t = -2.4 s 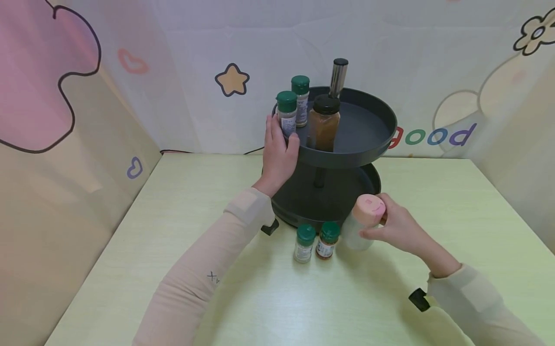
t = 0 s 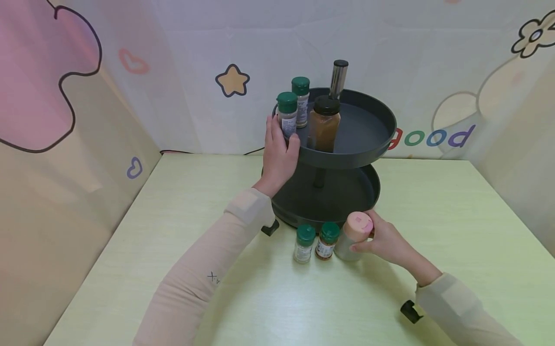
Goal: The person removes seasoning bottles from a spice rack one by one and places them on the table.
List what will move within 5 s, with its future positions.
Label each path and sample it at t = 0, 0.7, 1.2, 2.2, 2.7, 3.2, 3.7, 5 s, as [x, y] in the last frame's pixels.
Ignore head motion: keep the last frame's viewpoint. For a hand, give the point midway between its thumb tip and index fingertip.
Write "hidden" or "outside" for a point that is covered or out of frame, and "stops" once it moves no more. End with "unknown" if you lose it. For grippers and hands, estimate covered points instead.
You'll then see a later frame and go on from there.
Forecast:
black-lidded jar of brown spice: [324, 126] [327, 126] [330, 126] [337, 126] [337, 125] [337, 125] [342, 126] [357, 124]
left hand: [287, 127] [289, 128] [292, 129] [293, 135] [276, 123] [280, 123] [283, 126] [291, 139]

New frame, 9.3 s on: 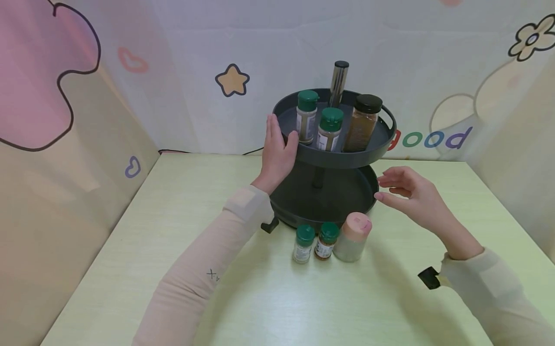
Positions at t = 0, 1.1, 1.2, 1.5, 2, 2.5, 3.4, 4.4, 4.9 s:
right hand: [375, 183] [385, 154] [385, 152] [384, 142] [381, 133] [374, 126] [362, 122] [356, 126] [355, 126]

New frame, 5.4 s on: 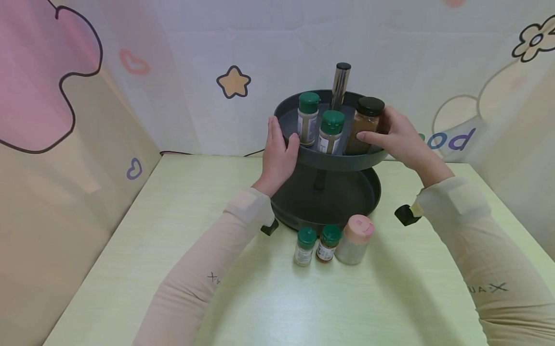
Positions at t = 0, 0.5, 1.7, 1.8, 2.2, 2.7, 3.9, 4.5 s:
black-lidded jar of brown spice: [364, 127] [365, 126] [369, 123] [370, 122] [373, 119] [377, 115] [395, 120] [406, 129]
right hand: [357, 127] [357, 126] [362, 120] [362, 119] [364, 116] [369, 112] [387, 114] [398, 122]

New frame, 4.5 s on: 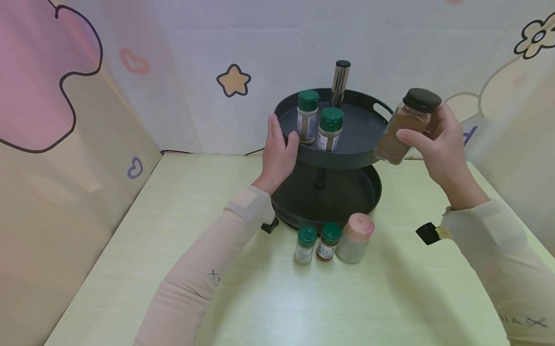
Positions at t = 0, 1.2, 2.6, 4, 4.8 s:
black-lidded jar of brown spice: [406, 127] [414, 162] [403, 197] [393, 219] [389, 229]
right hand: [398, 120] [407, 156] [399, 194] [389, 214] [384, 224]

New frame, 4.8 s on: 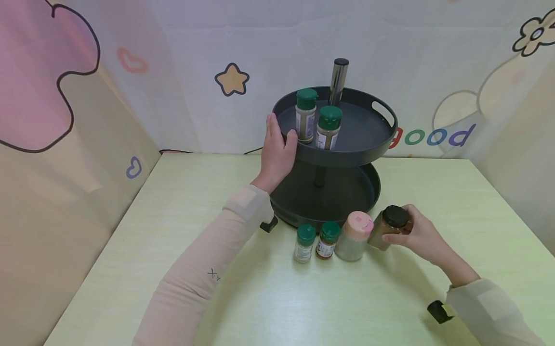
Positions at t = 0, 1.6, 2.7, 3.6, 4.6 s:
right hand: [383, 223] [380, 233] [382, 220] [384, 207] [379, 205]

